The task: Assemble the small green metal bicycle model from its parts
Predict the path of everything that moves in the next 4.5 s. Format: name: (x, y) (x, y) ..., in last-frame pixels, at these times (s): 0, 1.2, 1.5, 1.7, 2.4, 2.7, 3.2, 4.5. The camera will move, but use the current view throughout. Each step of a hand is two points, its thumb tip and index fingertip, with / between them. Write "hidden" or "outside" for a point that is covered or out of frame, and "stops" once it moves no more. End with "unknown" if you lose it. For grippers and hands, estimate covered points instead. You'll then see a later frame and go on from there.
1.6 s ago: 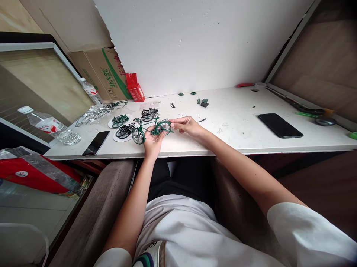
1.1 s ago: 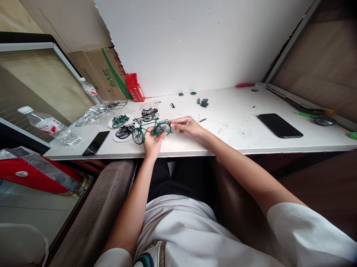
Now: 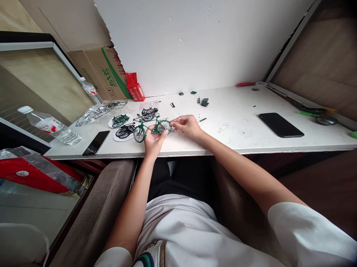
left hand: (167, 130)/(158, 126) (163, 123)/(156, 123) stops
right hand: (170, 124)/(170, 124) (175, 116)/(176, 117) (171, 123)/(171, 123) (170, 125)/(171, 124) (171, 125)/(171, 127) (171, 125)/(172, 127) stops

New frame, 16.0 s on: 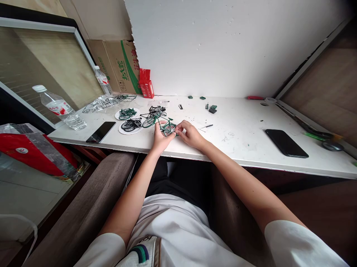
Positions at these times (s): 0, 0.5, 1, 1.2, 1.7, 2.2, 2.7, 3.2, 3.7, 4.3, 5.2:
right hand: (177, 131)/(177, 132) (179, 132)/(177, 133) (180, 130)/(178, 132) (181, 129)/(179, 131) (183, 131)/(179, 131) (203, 121)/(202, 122) (208, 123)/(207, 124) (207, 122)/(205, 123) (206, 122)/(206, 124) (206, 123)/(204, 124) (204, 116)/(206, 121)

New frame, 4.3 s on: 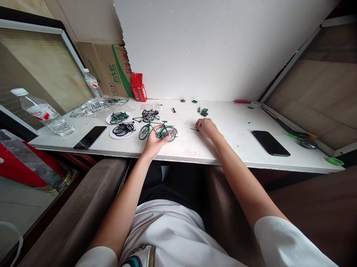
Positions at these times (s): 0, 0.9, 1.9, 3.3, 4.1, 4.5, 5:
right hand: (198, 126)/(196, 127) (196, 119)/(198, 124) (173, 134)/(173, 135) stops

